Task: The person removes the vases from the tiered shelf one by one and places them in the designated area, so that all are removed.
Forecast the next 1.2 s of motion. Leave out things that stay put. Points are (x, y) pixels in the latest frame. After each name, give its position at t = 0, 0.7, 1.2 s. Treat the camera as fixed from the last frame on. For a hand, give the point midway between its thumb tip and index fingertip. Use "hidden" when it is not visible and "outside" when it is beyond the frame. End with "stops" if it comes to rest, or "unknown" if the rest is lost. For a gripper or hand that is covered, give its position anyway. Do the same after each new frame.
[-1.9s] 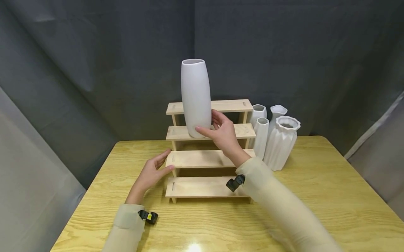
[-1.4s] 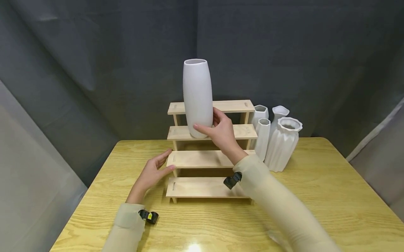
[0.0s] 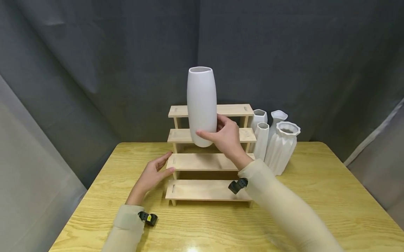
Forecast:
tall smooth white oval vase: (202, 107) (210, 114) (218, 122)
right hand: (209, 124) (217, 131) (223, 139)

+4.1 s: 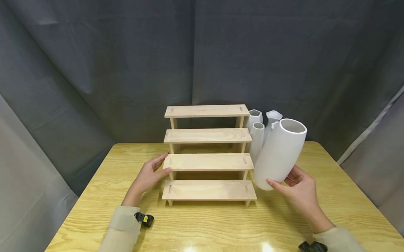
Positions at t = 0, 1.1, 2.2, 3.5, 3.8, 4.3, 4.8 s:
tall smooth white oval vase: (280, 155) (272, 159) (269, 163) stops
right hand: (278, 170) (274, 170) (272, 172) (283, 172) (287, 175) (290, 179) (283, 180)

